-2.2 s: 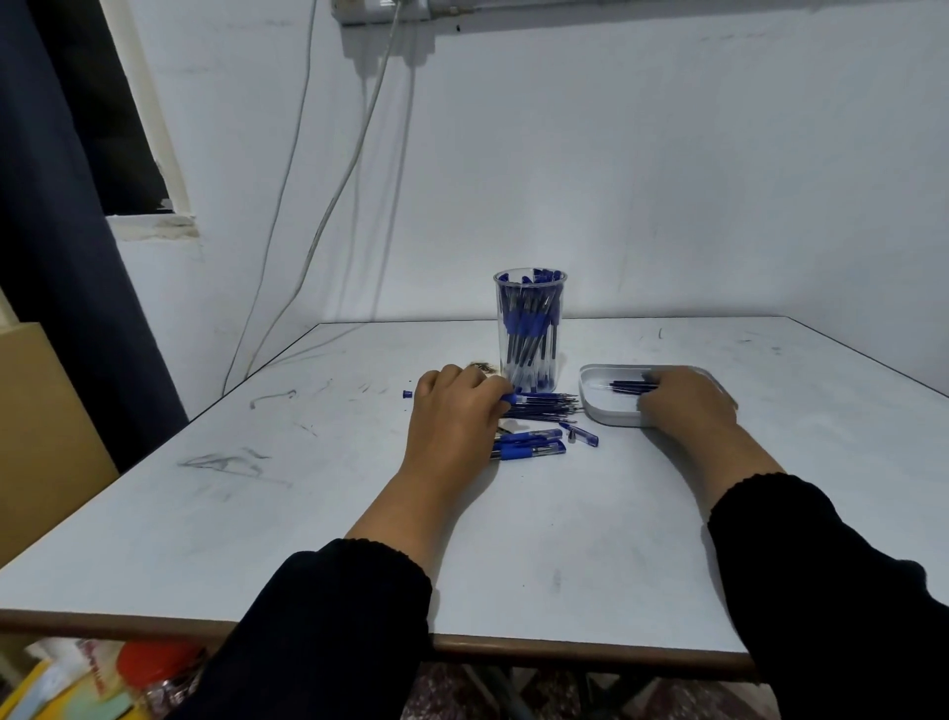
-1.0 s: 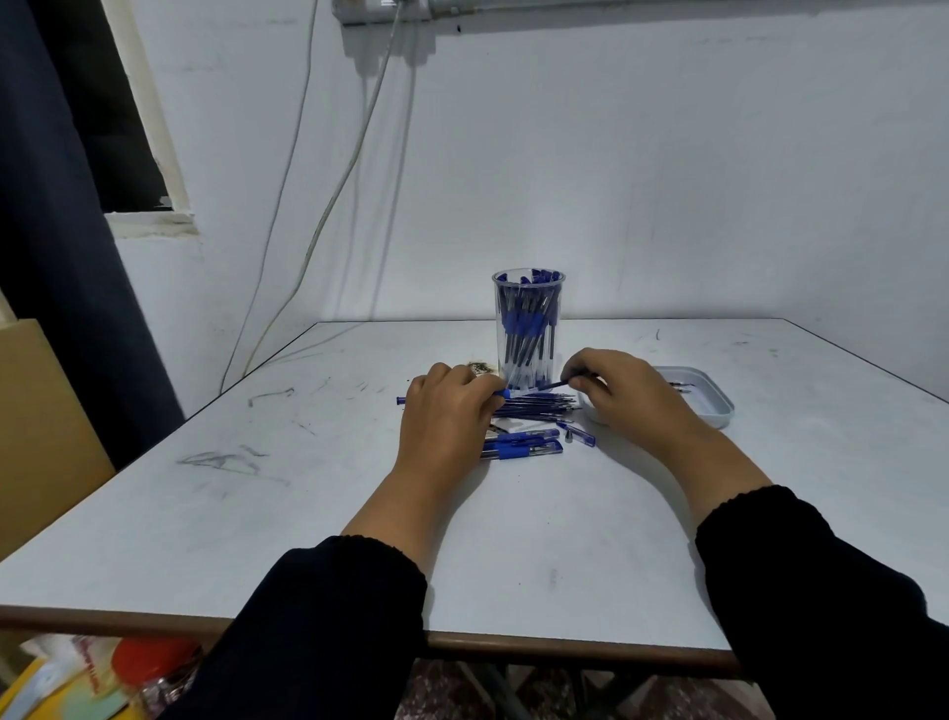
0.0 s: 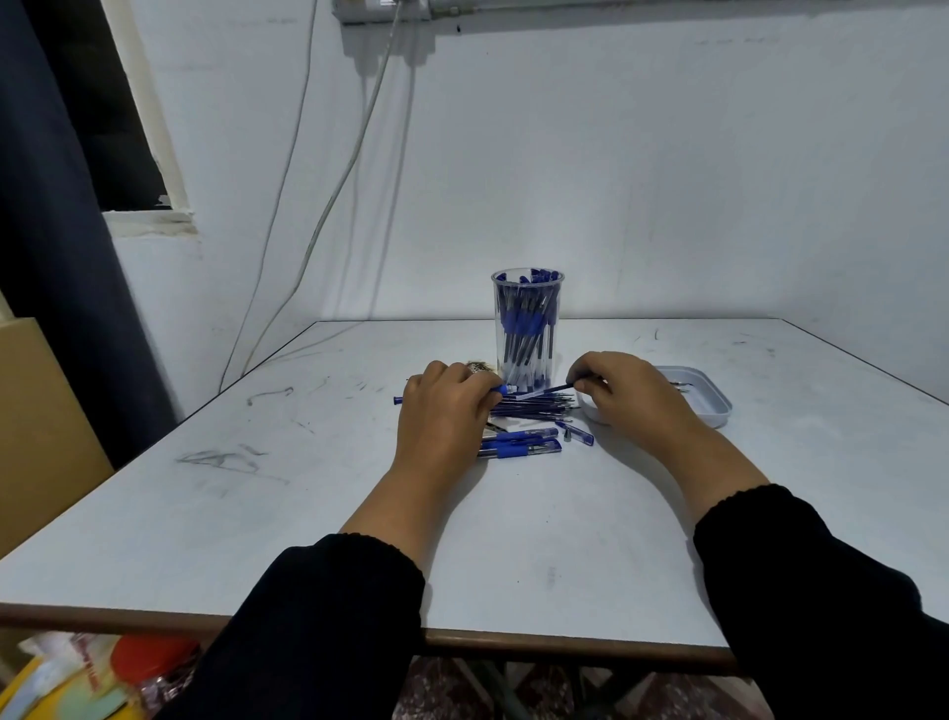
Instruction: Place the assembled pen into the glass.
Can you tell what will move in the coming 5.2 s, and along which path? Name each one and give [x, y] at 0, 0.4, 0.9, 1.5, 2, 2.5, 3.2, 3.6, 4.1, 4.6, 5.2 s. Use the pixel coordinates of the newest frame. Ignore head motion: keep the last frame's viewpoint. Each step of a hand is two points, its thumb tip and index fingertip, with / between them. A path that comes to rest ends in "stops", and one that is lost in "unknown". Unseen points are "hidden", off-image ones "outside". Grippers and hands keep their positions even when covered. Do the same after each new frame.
blue ink refill: [578, 383] [581, 380] [578, 381] [573, 383] [579, 381] [573, 382] [505, 394] [534, 385] hidden hidden hidden
small silver pen tip: [560, 423] [560, 423] [560, 423] [560, 423] [560, 423] [560, 423] [560, 423] [560, 423] [561, 423] [561, 423] [542, 393]
right hand: [584, 375]/[568, 382] [583, 373]/[570, 379] [583, 374]/[569, 379] [579, 376]/[564, 381] [582, 373]/[568, 377] [582, 374]/[566, 377] [548, 393]/[530, 371] [588, 385]/[582, 385] [551, 394]/[533, 394] [560, 421]/[556, 421] [545, 398]/[544, 386]

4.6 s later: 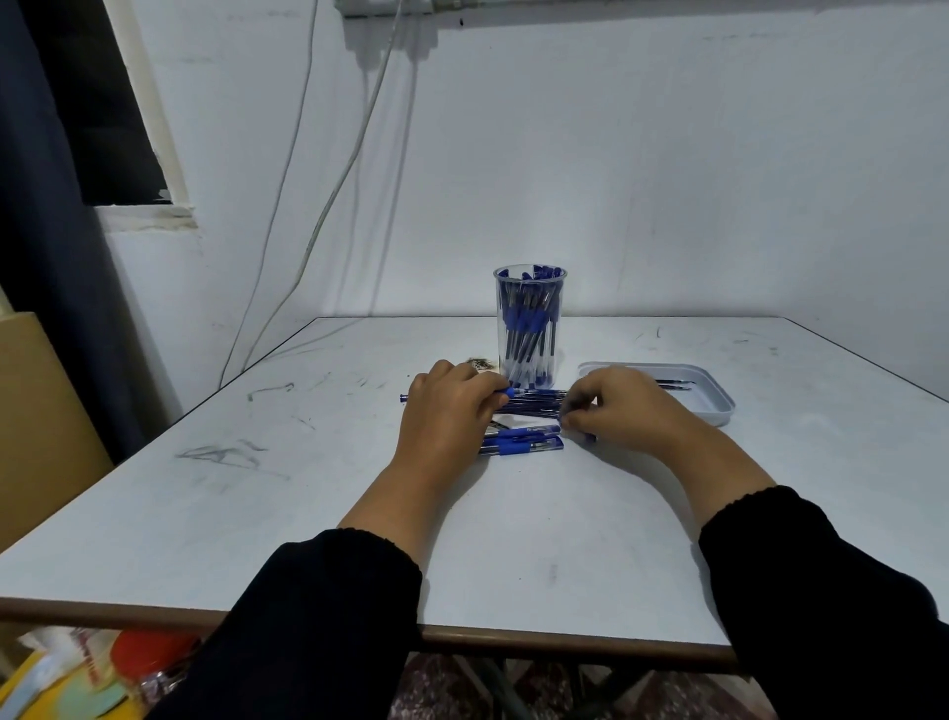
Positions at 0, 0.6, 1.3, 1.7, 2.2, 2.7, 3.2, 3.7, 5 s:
clear pen with blue grip: [461, 395] [465, 394] [476, 394] [473, 393] [476, 392] [478, 391] [476, 391] [463, 391] [480, 389]
blue pen cap: [583, 432] [583, 432] [583, 432] [583, 432] [583, 432] [583, 432] [583, 432] hidden [530, 387]
small silver pen tip: [564, 420] [544, 389] [539, 391] [535, 390] [538, 391] [540, 390] [536, 390] [524, 388] hidden
right hand: [563, 418]/[558, 418] [548, 395]/[547, 383] [539, 368]/[537, 409] [536, 386]/[533, 396] [543, 394]/[536, 395] [543, 377]/[544, 417] [536, 373]/[535, 403] [571, 426]/[580, 430] [536, 393]/[531, 375]

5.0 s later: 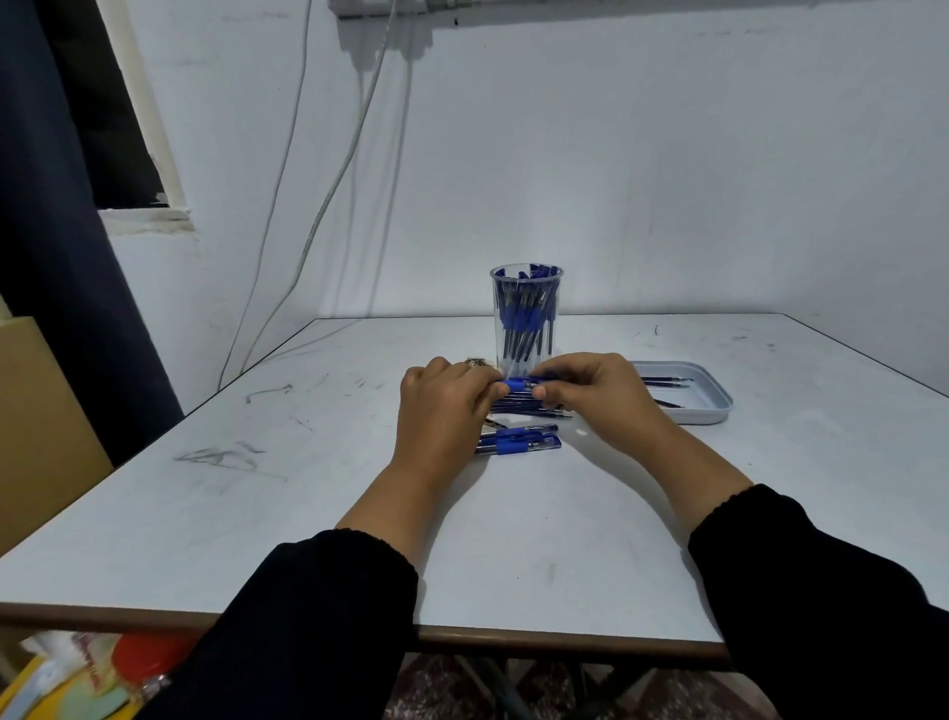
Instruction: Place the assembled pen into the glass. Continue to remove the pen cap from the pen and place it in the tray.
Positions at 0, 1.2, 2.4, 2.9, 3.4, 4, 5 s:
clear pen with blue grip: [477, 389] [592, 289] [527, 315] hidden hidden hidden hidden
clear pen with blue grip: hidden [494, 438] [494, 438] [495, 432] [483, 414] [477, 400] [471, 407]
blue pen cap: [526, 386] [644, 270] hidden hidden hidden hidden hidden
blue pen cap: hidden [539, 429] [539, 429] [541, 427] [539, 409] stops
left hand: [497, 386]/[496, 386] [486, 348]/[482, 347] [517, 329]/[485, 292] [489, 414]/[502, 410] [516, 407]/[516, 404] [533, 400]/[529, 400] [539, 402]/[531, 398]
right hand: [533, 392]/[528, 375] [650, 268]/[667, 258] [533, 268]/[529, 256] [551, 418]/[533, 415] [552, 406]/[534, 396] [540, 404]/[529, 402] [544, 404]/[535, 399]

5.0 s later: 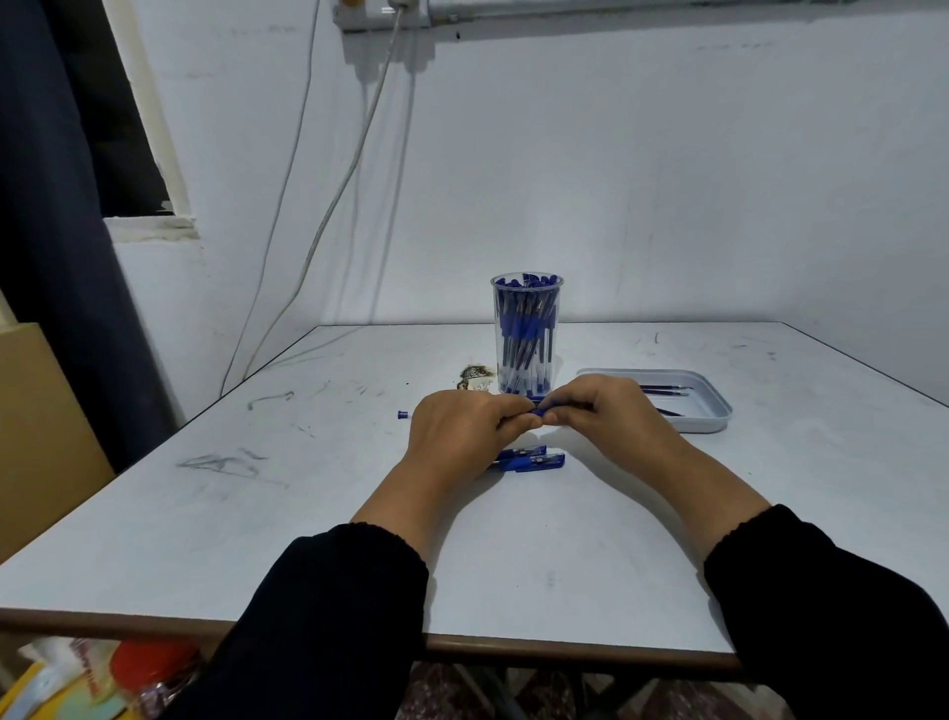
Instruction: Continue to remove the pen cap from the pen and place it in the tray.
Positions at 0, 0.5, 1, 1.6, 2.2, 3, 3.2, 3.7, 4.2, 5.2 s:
blue pen cap: [540, 413] [548, 420] [549, 433] stops
small silver pen tip: hidden hidden hidden hidden [541, 410] [540, 411] [541, 409] [567, 400] [572, 433] hidden
left hand: [539, 411]/[531, 406] [526, 405]/[527, 393] [505, 396]/[508, 395] [508, 400]/[517, 395] [522, 400]/[528, 400] [521, 400]/[527, 400] [522, 401]/[528, 401] [514, 392]/[521, 386] [512, 394]/[518, 390] [516, 399]/[523, 394]
right hand: [545, 412]/[535, 407] [554, 411]/[545, 410] [562, 428]/[557, 423] [550, 397]/[545, 409] [538, 404]/[538, 400] [536, 412]/[534, 406] [542, 406]/[537, 408] [567, 400]/[558, 392] [574, 437]/[562, 433] [555, 401]/[549, 402]

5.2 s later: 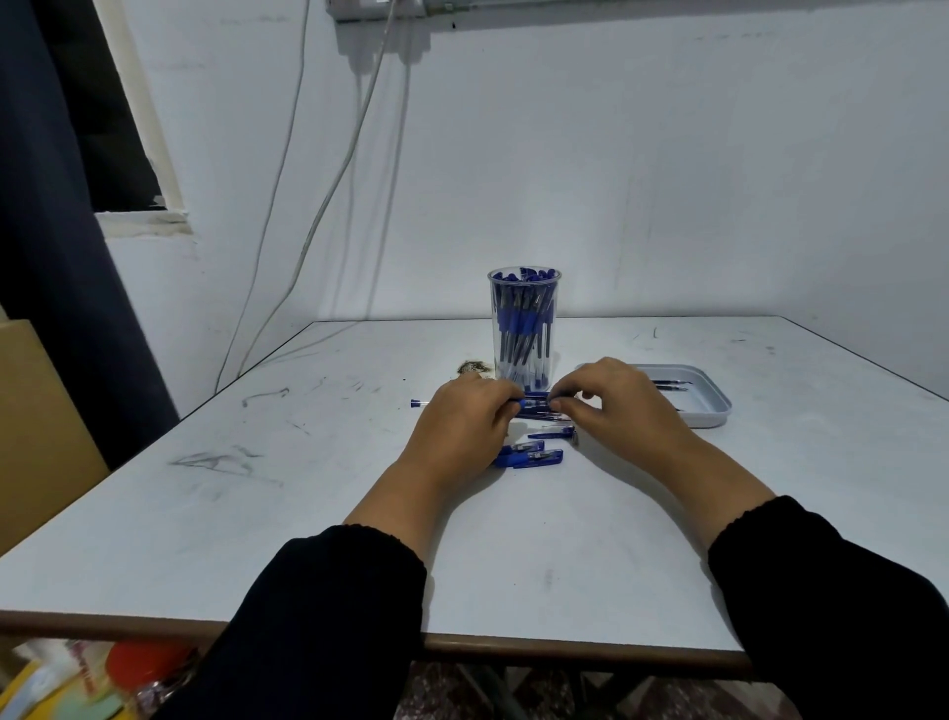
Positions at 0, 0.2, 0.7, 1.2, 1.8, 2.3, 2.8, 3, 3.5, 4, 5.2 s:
clear pen with blue grip: [473, 402] [458, 396] [424, 378] [429, 380] [440, 387] [440, 387] [447, 389] [446, 390] [450, 389] [453, 390] [473, 397]
blue ink refill: [504, 402] [525, 392] [553, 377] [532, 393] [533, 429] stops
blue ink refill: [647, 402] [647, 402] [647, 402] [647, 402] [647, 402] [638, 401] [579, 377] [571, 381] [570, 382] [548, 386] hidden
left hand: [514, 395]/[520, 389] [499, 386]/[509, 382] [449, 375]/[469, 358] [452, 377]/[472, 361] [468, 378]/[483, 372] [471, 377]/[484, 372] [483, 375]/[493, 371] [483, 375]/[492, 370] [486, 373]/[495, 366] [489, 376]/[499, 372] [509, 392]/[517, 383]
right hand: [553, 397]/[547, 397] [577, 383]/[570, 387] [609, 368]/[601, 373] [568, 380]/[558, 376] [648, 399]/[642, 394] [660, 400]/[650, 399] [592, 373]/[580, 377] [584, 378]/[569, 383] [586, 379]/[569, 384] [571, 382]/[556, 387] [549, 387]/[542, 385]

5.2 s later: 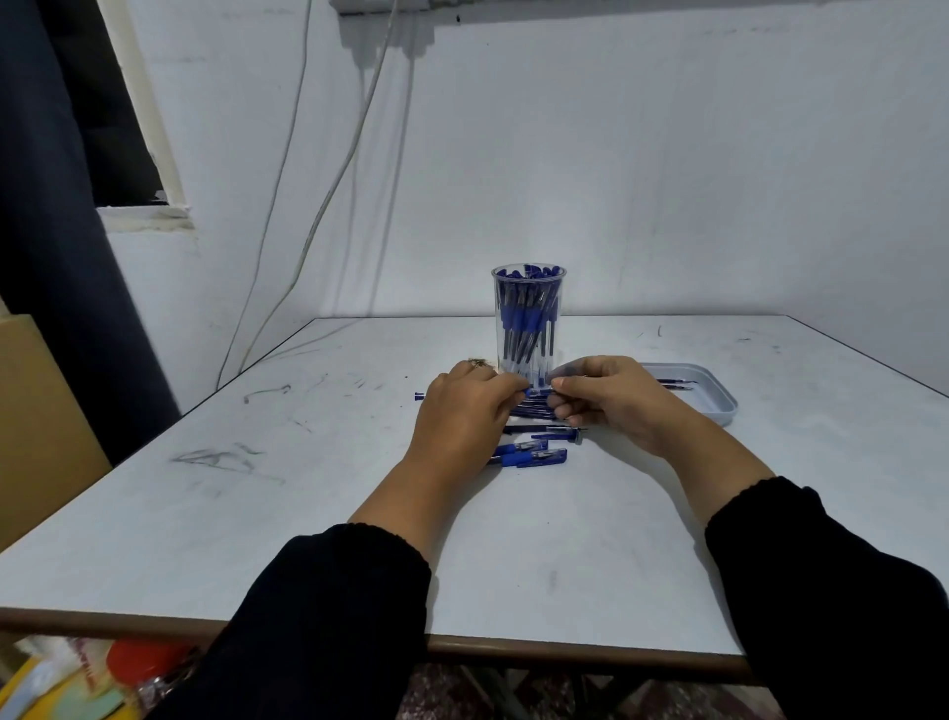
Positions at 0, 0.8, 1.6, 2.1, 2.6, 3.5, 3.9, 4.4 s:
small silver pen tip: hidden [576, 430] [564, 389] [544, 390] stops
right hand: [553, 386]/[546, 384] [578, 437]/[571, 428] [568, 393]/[567, 386] [546, 387]/[541, 392] [547, 386]/[542, 389] [543, 384]/[540, 393] [555, 386]/[552, 387] [566, 438]/[559, 428]

